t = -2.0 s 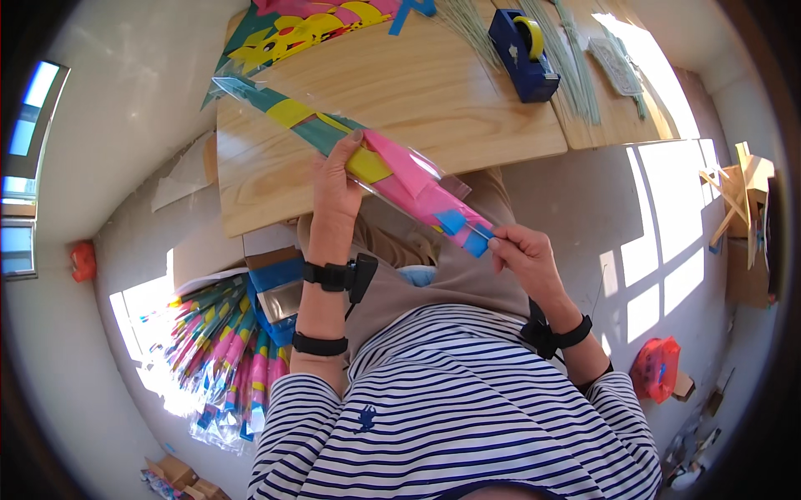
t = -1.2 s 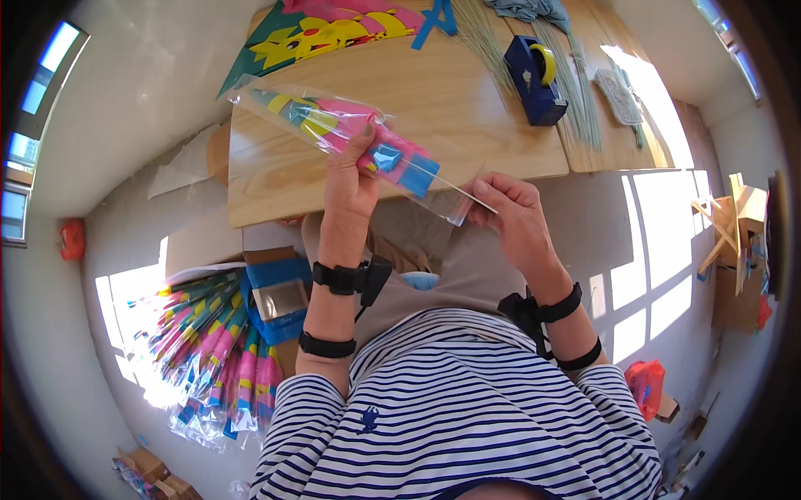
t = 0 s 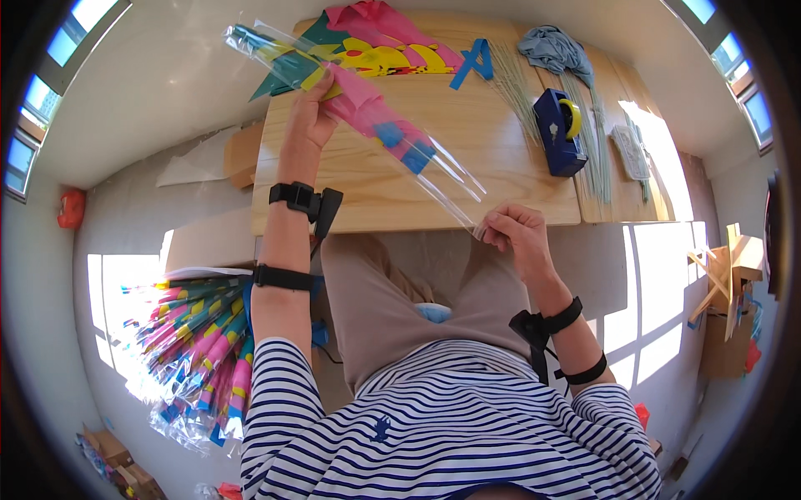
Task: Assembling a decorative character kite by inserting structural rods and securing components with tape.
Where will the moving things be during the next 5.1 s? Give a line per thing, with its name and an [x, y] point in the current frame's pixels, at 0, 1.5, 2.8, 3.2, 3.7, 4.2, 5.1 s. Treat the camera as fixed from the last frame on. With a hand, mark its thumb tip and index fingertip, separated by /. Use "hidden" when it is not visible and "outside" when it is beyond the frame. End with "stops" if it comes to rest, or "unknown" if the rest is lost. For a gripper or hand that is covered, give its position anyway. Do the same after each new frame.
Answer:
rolled kite in clear plastic sleeve: [350, 102] [405, 114] [408, 115] stops
thin clear plastic strip: hidden hidden hidden [446, 257] [446, 252] [439, 249] [432, 239]
left hand: [326, 72]/[330, 69] [418, 189]/[431, 172] [417, 188]/[430, 170] [438, 254]/[439, 239] [435, 255]/[437, 249] [422, 248]/[427, 245] [401, 222]/[399, 210]
right hand: [489, 212]/[486, 222] [421, 214]/[419, 212] [461, 280]/[454, 279] [460, 262]/[450, 256] [457, 244]/[452, 242] [451, 250]/[451, 248] [462, 256]/[463, 255]

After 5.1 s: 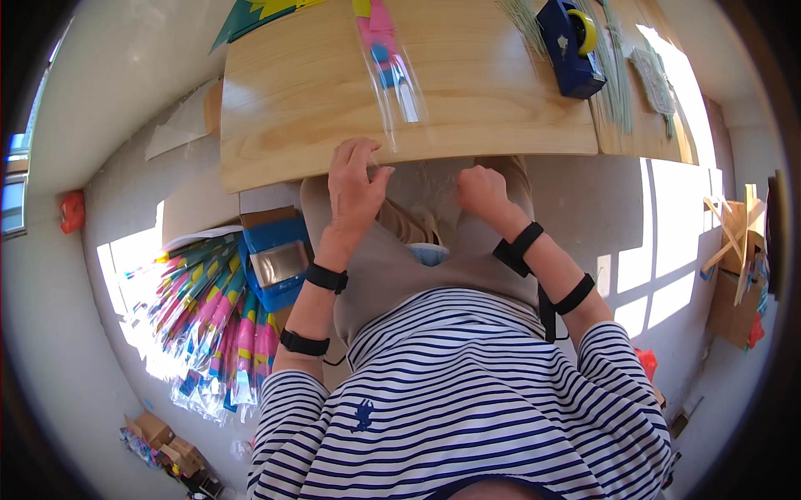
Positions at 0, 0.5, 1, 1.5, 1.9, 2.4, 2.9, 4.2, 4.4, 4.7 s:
thin clear plastic strip: [419, 172] [391, 163] hidden hidden hidden hidden hidden hidden hidden hidden
left hand: [377, 158]/[372, 144] [373, 163]/[374, 155] [397, 152]/[394, 117] [388, 151]/[389, 143] [378, 160]/[389, 151] [380, 146]/[383, 141] [377, 143]/[376, 130] [404, 188]/[402, 150] [405, 188]/[401, 149] [411, 183]/[408, 140]
right hand: [457, 188]/[459, 187] [414, 173]/[413, 163] [429, 133]/[415, 108] [436, 141]/[423, 115] [434, 161]/[418, 132] [430, 140]/[432, 136] [425, 133]/[429, 130] [423, 135]/[426, 128] [423, 135]/[427, 128] [427, 133]/[433, 127]

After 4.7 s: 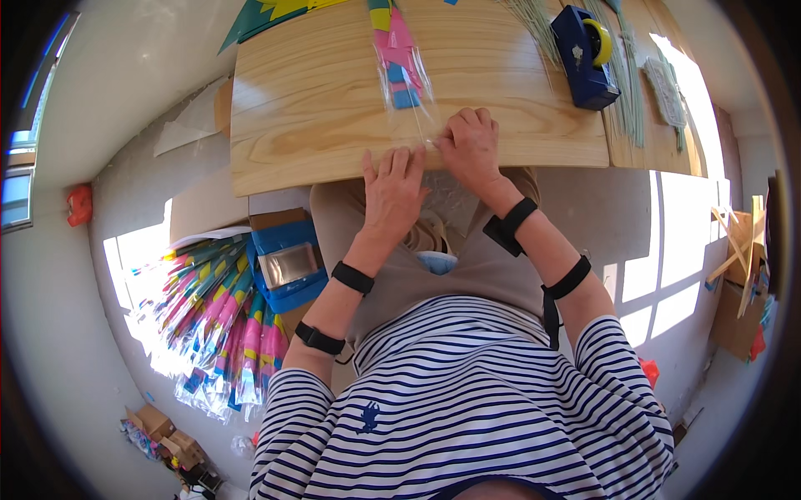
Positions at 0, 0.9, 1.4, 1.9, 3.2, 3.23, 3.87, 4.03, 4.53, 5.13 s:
rolled kite in clear plastic sleeve: [396, 45] [394, 43] [394, 43] [386, 48] [390, 46] [390, 46] [389, 49] [388, 49] [397, 57] [380, 122]
left hand: [424, 191]/[422, 149] [398, 192]/[387, 152] [416, 193]/[413, 144] [406, 190]/[401, 150] [387, 171]/[385, 149] [384, 171]/[382, 149] [400, 167]/[405, 146] [404, 177]/[410, 157] [414, 179]/[418, 172] [408, 152]/[402, 108]
right hand: [441, 141]/[447, 135] [438, 183]/[436, 139] [444, 172]/[452, 125] [425, 186]/[417, 141] [463, 162]/[466, 131] [466, 161]/[469, 131] [425, 166]/[420, 135] [432, 179]/[425, 149] [438, 175]/[427, 152] [436, 325]/[419, 322]

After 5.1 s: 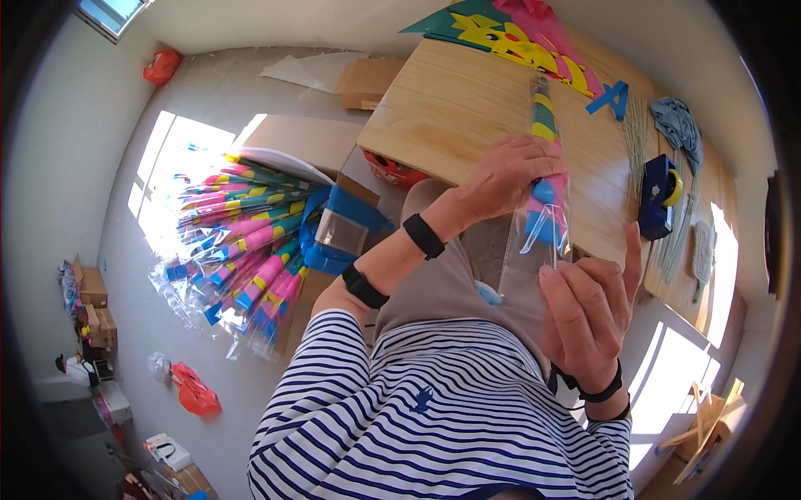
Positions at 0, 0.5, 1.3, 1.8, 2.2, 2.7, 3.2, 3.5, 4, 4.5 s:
rolled kite in clear plastic sleeve: [546, 156] [147, 220] hidden hidden hidden hidden hidden hidden hidden hidden
Pikachu kite sheet: [516, 37] [516, 37] [516, 37] [503, 38] [508, 35] [525, 137] [539, 179] [543, 179] [544, 168] [544, 176]
left hand: [542, 187]/[559, 157] [120, 236]/[116, 233] [295, 90]/[290, 88] [402, 34]/[397, 33] [432, 59]/[428, 54] [494, 237]/[491, 229] [446, 124]/[437, 104] [447, 125]/[439, 111] [511, 110]/[509, 97] [543, 107]/[538, 98]
right hand: [551, 286]/[552, 271] [493, 234]/[495, 225] [516, 181]/[525, 153] [515, 190]/[525, 165] [514, 183]/[521, 156] [499, 203]/[509, 166] [529, 263]/[538, 225] [529, 260]/[538, 226] [522, 188]/[541, 152] [548, 123]/[551, 102]

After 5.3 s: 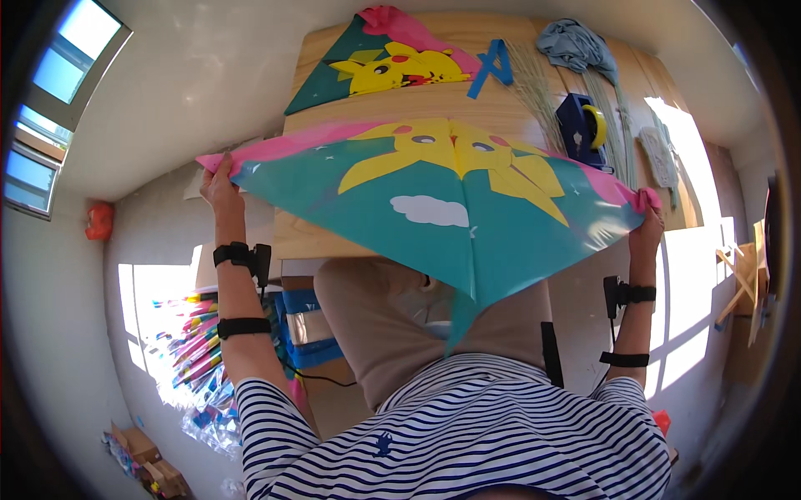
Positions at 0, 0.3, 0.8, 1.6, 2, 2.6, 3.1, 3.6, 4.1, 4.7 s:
Pikachu kite sheet: [457, 181] [443, 197] [427, 212] [401, 181] [410, 202] [424, 223] [430, 223] stops
left hand: [227, 154]/[221, 153] [246, 161]/[242, 161] [378, 229]/[360, 196] [445, 294]/[461, 270] [415, 282]/[417, 255] [437, 287]/[434, 249] [444, 275]/[435, 235] [433, 267]/[432, 235] [428, 261]/[432, 234] [429, 257]/[433, 232]
right hand: [643, 193]/[641, 187] [619, 230]/[619, 226] [611, 241]/[614, 219] [474, 233]/[472, 209] [471, 270]/[476, 241] [483, 280]/[487, 248] [486, 264]/[491, 235] unknown

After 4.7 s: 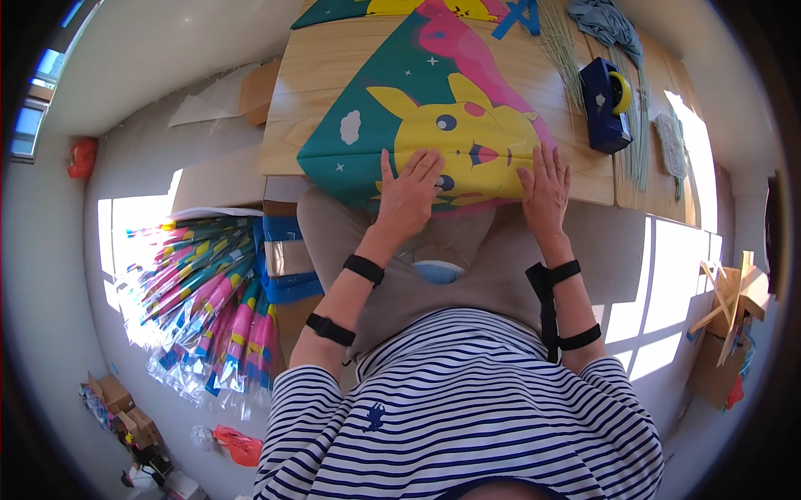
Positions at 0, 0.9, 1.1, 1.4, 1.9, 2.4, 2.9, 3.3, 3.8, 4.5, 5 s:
Pikachu kite sheet: [444, 151] [446, 152] [446, 152] [443, 151] [439, 154] [438, 152] [440, 153] [425, 150] [424, 153] [442, 152] [441, 152]
thin pale green rod: hidden hidden hidden hidden hidden hidden hidden hidden [634, 124] [440, 154] [438, 156]
left hand: [433, 188]/[441, 161] [324, 185]/[320, 153] [295, 169]/[280, 147] [394, 192]/[396, 159] [387, 198]/[390, 162] [388, 200]/[389, 161] [299, 188]/[285, 158] [322, 192]/[314, 166] [333, 192]/[328, 167] [362, 164]/[366, 154] [393, 157]/[395, 152]
right hand: [513, 173]/[531, 150] [447, 193]/[456, 151] [443, 193]/[453, 152] [438, 191]/[450, 152] [472, 189]/[496, 157] [479, 184]/[506, 152] [496, 181]/[515, 154] [613, 169]/[617, 169] [628, 168]/[627, 168] [509, 173]/[504, 165] [501, 168]/[492, 160]

